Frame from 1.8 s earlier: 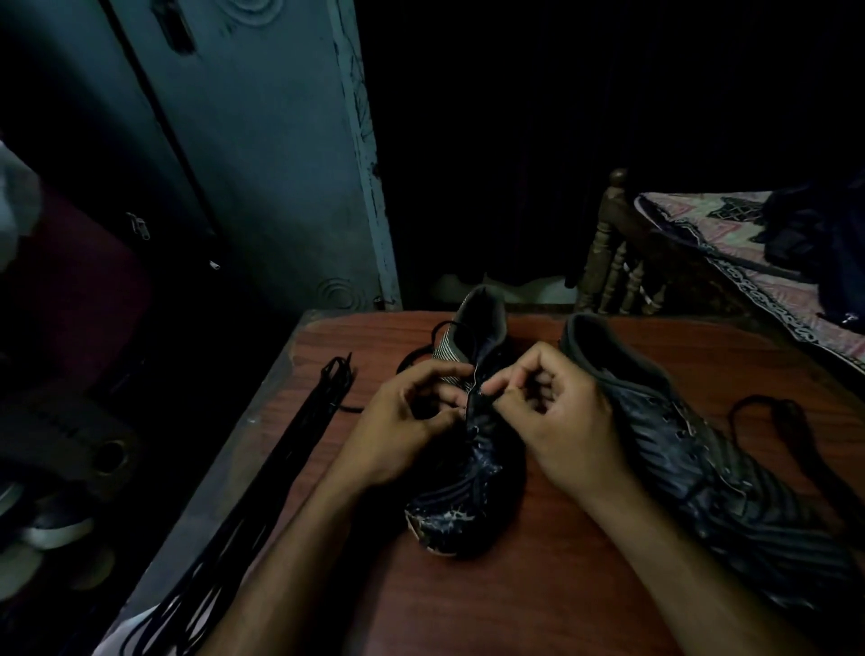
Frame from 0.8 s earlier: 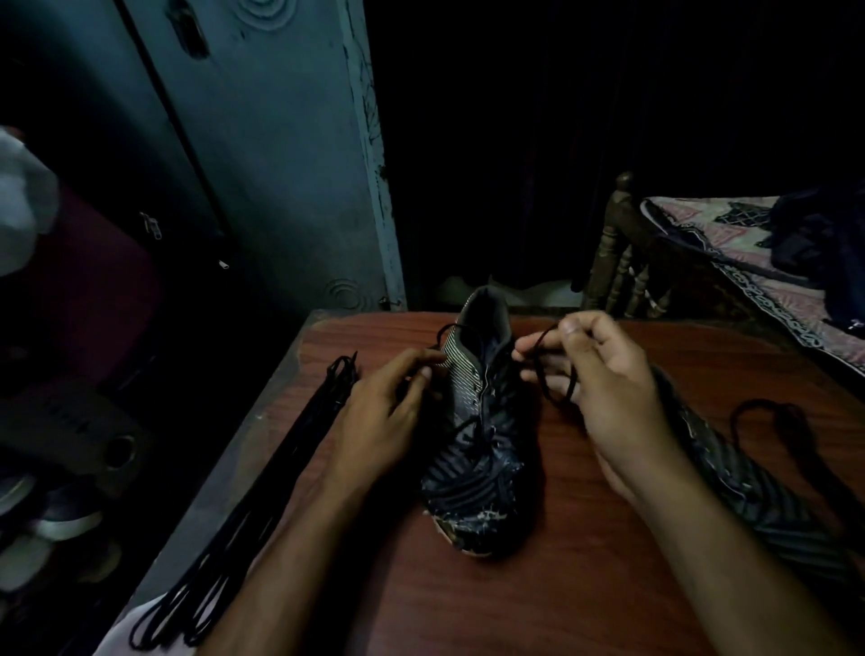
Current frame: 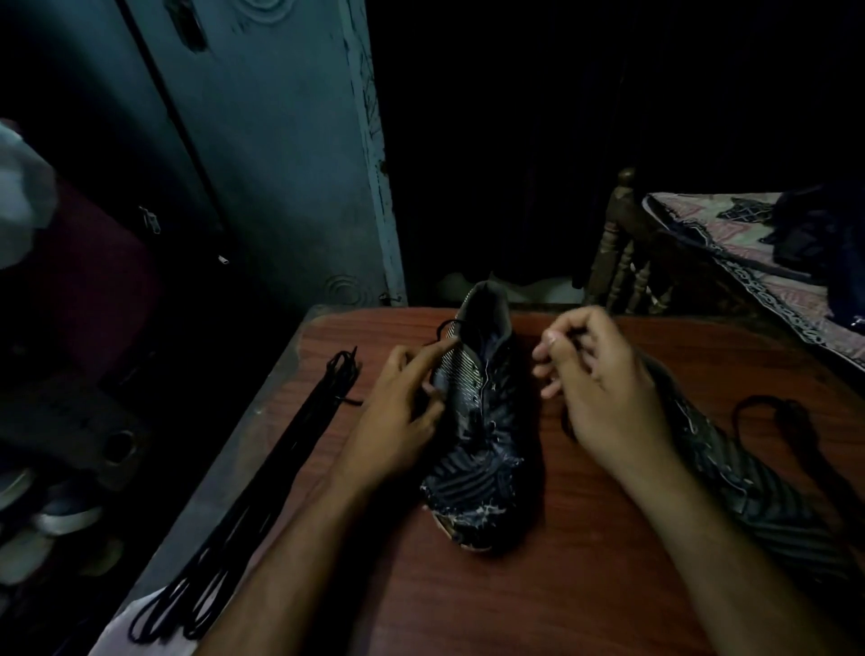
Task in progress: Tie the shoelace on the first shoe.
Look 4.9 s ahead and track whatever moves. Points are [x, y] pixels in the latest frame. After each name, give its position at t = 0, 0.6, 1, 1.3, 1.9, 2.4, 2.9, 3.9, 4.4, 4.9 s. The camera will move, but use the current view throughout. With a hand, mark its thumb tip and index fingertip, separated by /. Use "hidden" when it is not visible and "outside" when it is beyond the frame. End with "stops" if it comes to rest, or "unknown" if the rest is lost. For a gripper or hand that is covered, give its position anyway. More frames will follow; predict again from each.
black striped shoe with frayed toe: [477, 426] [480, 427] [488, 436] [493, 436] [492, 434] [483, 434] [480, 438] [483, 434] stops
black shoelace: [547, 385] [554, 394] [502, 412] [498, 412] [499, 413] [493, 410] [487, 419] [486, 404] stops
left hand: [435, 393]/[459, 337] [458, 405]/[486, 385] [478, 423]/[488, 408] [495, 437]/[491, 423] [494, 420]/[494, 412] [481, 426]/[467, 411] [478, 427]/[473, 434] [484, 413]/[487, 407] stops
right hand: [551, 330]/[546, 339] [582, 311]/[580, 317] [495, 413]/[502, 410] [501, 405]/[501, 406] [505, 402]/[507, 407] [498, 401]/[503, 405] [500, 406]/[505, 411] [495, 403]/[496, 392] [499, 404]/[502, 401] [496, 401]/[499, 389]

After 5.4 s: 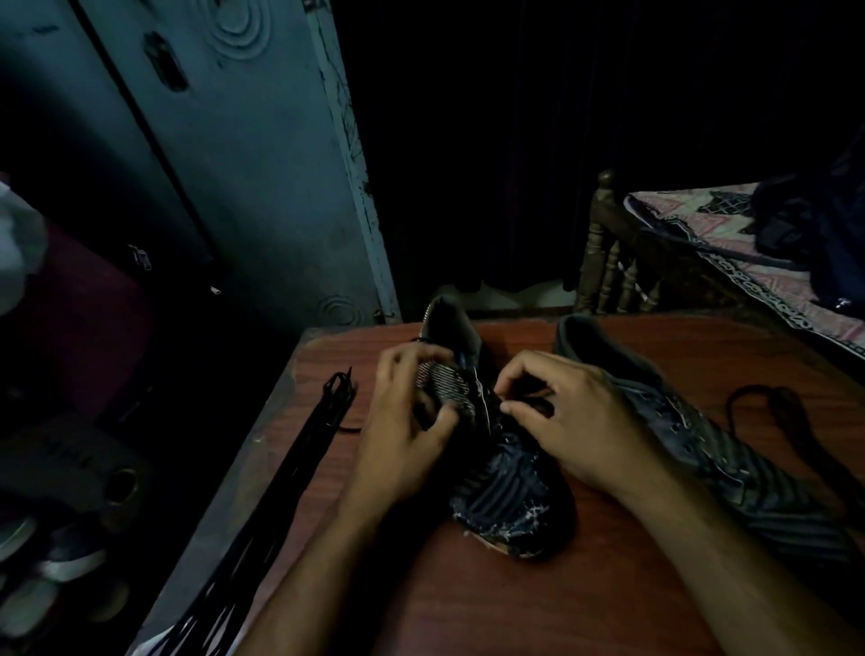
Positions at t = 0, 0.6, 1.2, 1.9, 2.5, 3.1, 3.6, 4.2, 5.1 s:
black striped shoe with frayed toe: [488, 433] [473, 429] [472, 445] [479, 448] [479, 448] [479, 448] [475, 451] [482, 447] [489, 446]
black shoelace: [476, 406] [437, 376] [446, 420] [453, 381] [483, 402] [461, 421] [481, 432] stops
left hand: [451, 406]/[454, 359] [442, 351]/[435, 351] [389, 467]/[379, 499] [416, 416]/[436, 433] [381, 434]/[409, 425] [440, 411]/[467, 404] [425, 426]/[453, 340] [458, 428]/[444, 400] [461, 429]/[448, 392]
right hand: [500, 402]/[500, 392] [487, 401]/[502, 378] [532, 371]/[504, 332] [523, 334]/[494, 339] [584, 325]/[599, 355] [459, 426]/[450, 379] [480, 407]/[470, 405] [476, 427]/[470, 429] [474, 424]/[471, 428]

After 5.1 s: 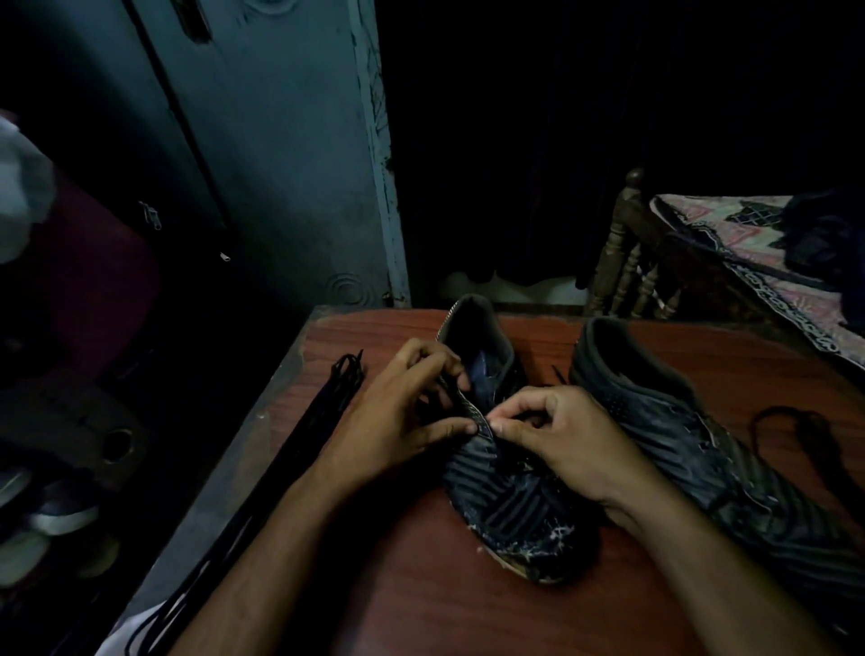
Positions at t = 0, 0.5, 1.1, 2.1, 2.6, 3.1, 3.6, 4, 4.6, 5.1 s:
black striped shoe with frayed toe: [503, 446] [499, 446] [503, 441] [513, 408] [503, 404] [508, 405] [508, 411] [505, 415] [499, 415] [486, 420]
black shoelace: [492, 429] [490, 432] [493, 426] [450, 433] [442, 442] [433, 480] [451, 391] [480, 410] [456, 408] [455, 423]
left hand: [475, 426]/[465, 386] [476, 428]/[469, 379] [485, 431]/[484, 418] [457, 381]/[466, 392] [405, 370]/[424, 394] [465, 429]/[467, 434] [388, 345]/[391, 354] [478, 419]/[479, 405] [428, 419]/[417, 441] [403, 406]/[373, 427]
right hand: [489, 422]/[486, 426] [489, 429]/[480, 429] [492, 422]/[499, 393] [427, 465]/[420, 452] [446, 447]/[438, 431] [433, 482]/[406, 475] [520, 397]/[516, 381] [522, 399]/[523, 398] [525, 391]/[522, 389] [514, 412]/[506, 403]

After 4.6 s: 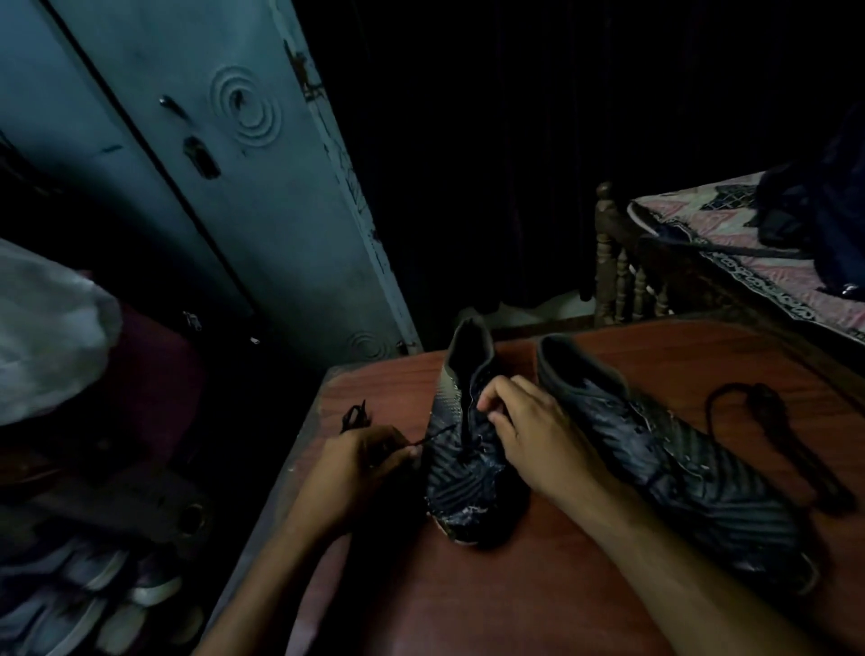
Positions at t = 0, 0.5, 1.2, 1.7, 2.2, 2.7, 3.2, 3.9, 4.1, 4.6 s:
black shoelace: [435, 436] [398, 445] [422, 433] [439, 424] [421, 421] [484, 412] [490, 420] [496, 420] stops
left hand: [413, 448]/[406, 468] [343, 438]/[345, 459] unknown
right hand: [489, 412]/[484, 410] [486, 431]/[477, 424] unknown

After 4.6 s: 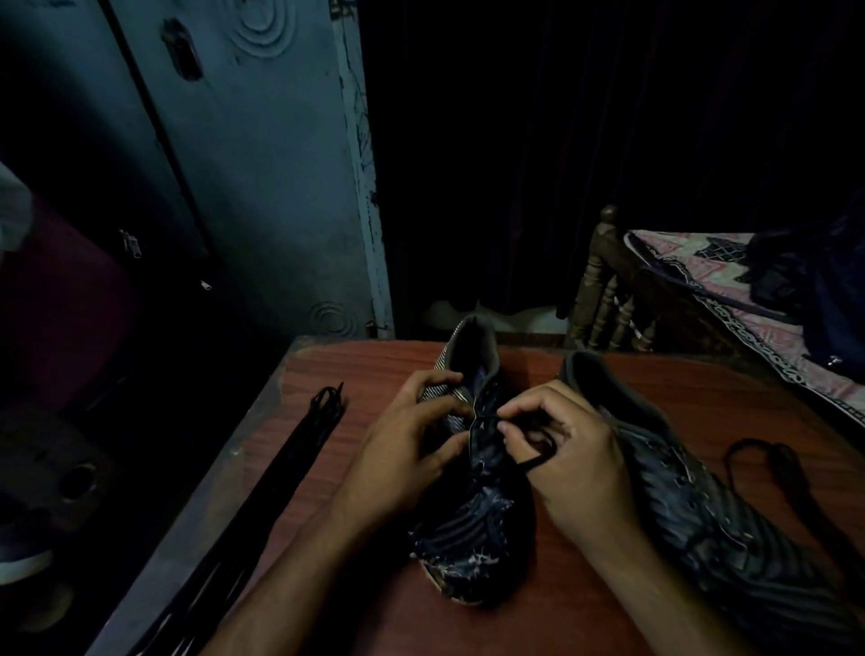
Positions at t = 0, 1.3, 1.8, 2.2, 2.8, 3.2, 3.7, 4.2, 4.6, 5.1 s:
black striped shoe with frayed toe: [474, 465] [483, 474] stops
left hand: [468, 435]/[473, 417] [479, 437]/[484, 418] [489, 439]/[498, 417] [490, 438]/[499, 426] [488, 438]/[490, 434] [489, 440]/[494, 430] [487, 442]/[498, 435] [503, 438]/[504, 433] [493, 439]/[495, 436] [490, 439]/[496, 441]
right hand: [504, 424]/[502, 417] [498, 434]/[494, 430] [507, 443]/[498, 417] [500, 444]/[493, 404] [506, 444]/[508, 413] [504, 446]/[507, 414] [504, 451]/[506, 411] [499, 444]/[503, 407] [504, 444]/[513, 410] [504, 435]/[513, 403]

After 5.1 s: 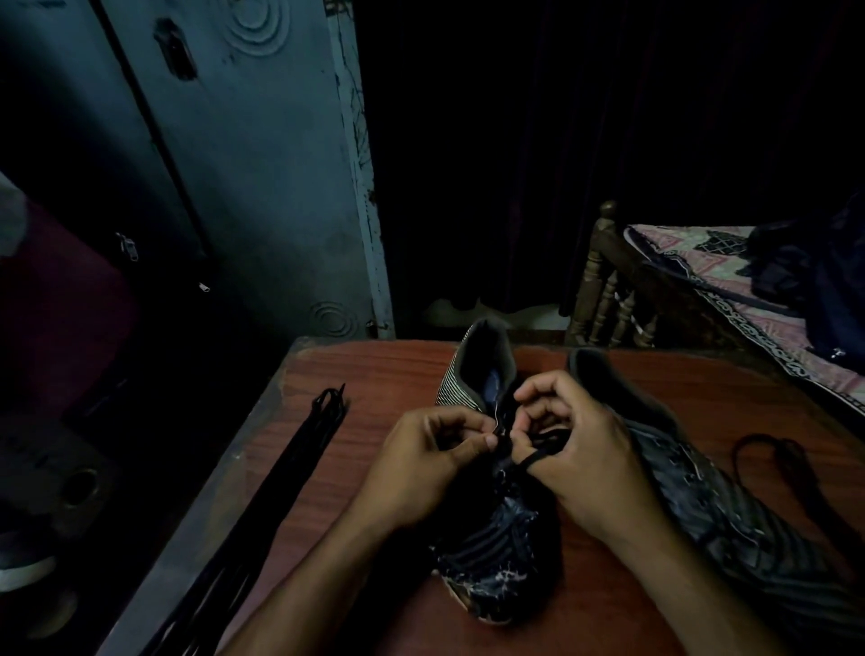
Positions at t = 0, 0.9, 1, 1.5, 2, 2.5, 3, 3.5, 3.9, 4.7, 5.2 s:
black shoelace: [512, 450] [511, 453] [511, 450] [515, 449] [512, 450] [487, 443] [492, 437] [494, 425] [482, 434] [465, 425] [473, 434]
left hand: [495, 439]/[500, 441] [491, 444]/[505, 430] [495, 441]/[504, 425] [493, 439]/[506, 428] [498, 436]/[503, 434] [427, 392]/[430, 401] [455, 444]/[458, 430] [422, 396]/[459, 386] [384, 388]/[413, 403] [405, 375]/[402, 396] [456, 435]/[464, 405]
right hand: [509, 436]/[517, 402] [502, 439]/[508, 411] [502, 434]/[513, 409] [505, 429]/[524, 416] [503, 437]/[510, 431] [496, 434]/[509, 428] [520, 407]/[513, 411] [574, 368]/[542, 384] [543, 415]/[537, 422] [524, 428]/[499, 429] [516, 437]/[514, 445]

